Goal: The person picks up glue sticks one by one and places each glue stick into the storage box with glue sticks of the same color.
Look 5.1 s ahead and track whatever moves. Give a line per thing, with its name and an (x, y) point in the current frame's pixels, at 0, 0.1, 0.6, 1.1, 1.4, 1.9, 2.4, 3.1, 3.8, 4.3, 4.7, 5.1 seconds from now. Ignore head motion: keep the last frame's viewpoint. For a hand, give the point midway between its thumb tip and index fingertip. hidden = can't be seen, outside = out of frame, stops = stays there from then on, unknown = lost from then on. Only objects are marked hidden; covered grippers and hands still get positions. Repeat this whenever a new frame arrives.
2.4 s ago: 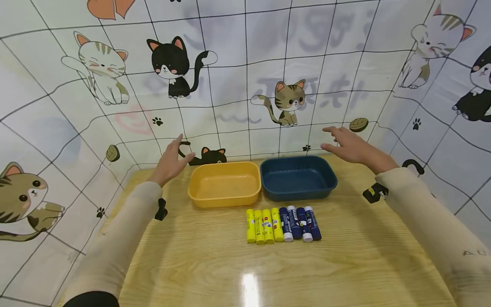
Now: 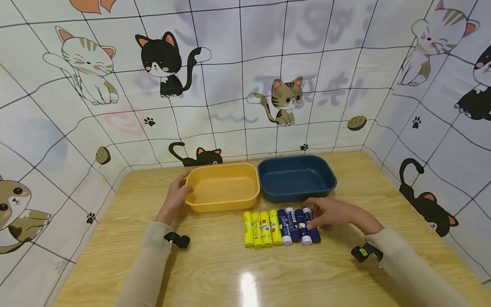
dark blue glue stick: (312, 226) (312, 226) (311, 226) (312, 225) (313, 224) (317, 220) (315, 209) (320, 177) (313, 165) (313, 169) (314, 173) (314, 174)
right hand: (307, 217) (307, 218) (305, 218) (308, 218) (311, 217) (314, 213) (311, 203) (317, 170) (311, 160) (311, 164) (311, 169) (312, 169)

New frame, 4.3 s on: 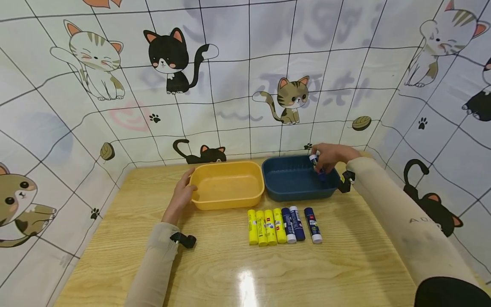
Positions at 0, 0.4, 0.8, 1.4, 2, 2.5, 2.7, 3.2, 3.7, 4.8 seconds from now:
right hand: (316, 163) (316, 169) (317, 168) (317, 173) (319, 172) (318, 166) (316, 167) (310, 182) (309, 199) (304, 217)

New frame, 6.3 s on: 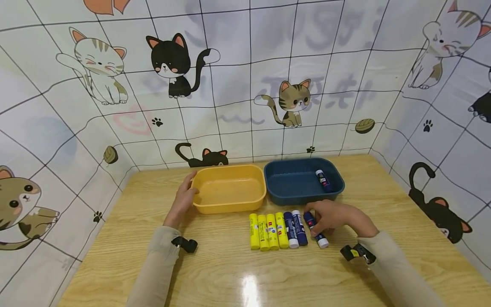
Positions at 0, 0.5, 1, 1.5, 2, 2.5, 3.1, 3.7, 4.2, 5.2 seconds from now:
dark blue glue stick: (316, 229) (315, 227) (316, 222) (315, 217) (316, 213) (317, 204) (319, 184) (317, 174) (318, 168) (318, 176)
right hand: (310, 226) (308, 224) (309, 219) (308, 212) (310, 208) (311, 200) (311, 179) (308, 169) (312, 161) (313, 169)

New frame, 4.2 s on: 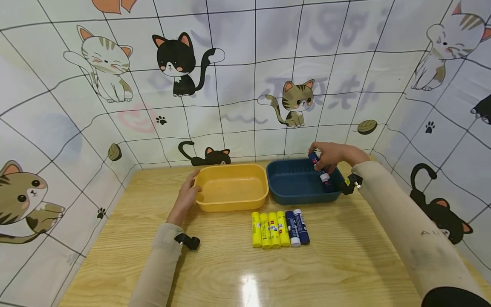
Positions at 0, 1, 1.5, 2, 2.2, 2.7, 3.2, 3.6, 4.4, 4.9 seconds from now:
dark blue glue stick: (320, 168) (320, 176) (320, 178) stops
right hand: (314, 161) (315, 169) (316, 172) (317, 171) (318, 172) (319, 173) (318, 174) (318, 172) (311, 156) (300, 181)

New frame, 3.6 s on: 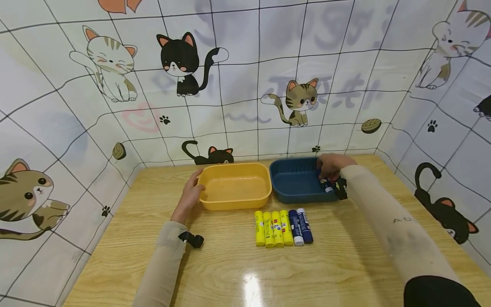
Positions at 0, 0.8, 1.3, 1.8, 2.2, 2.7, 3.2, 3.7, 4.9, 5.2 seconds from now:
right hand: (322, 172) (315, 156) (304, 182) (300, 208) (299, 214) (299, 223) (302, 222) (305, 222) stops

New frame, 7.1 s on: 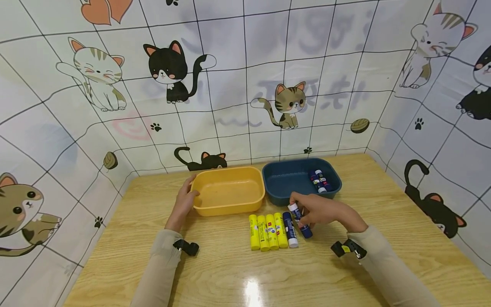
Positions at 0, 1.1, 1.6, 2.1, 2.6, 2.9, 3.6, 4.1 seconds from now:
dark blue glue stick: (300, 221) (299, 213) (298, 204) (300, 195) (302, 182) (301, 176) (301, 167) (302, 168)
right hand: (297, 217) (296, 209) (295, 201) (297, 192) (298, 177) (297, 171) (297, 162) (299, 163)

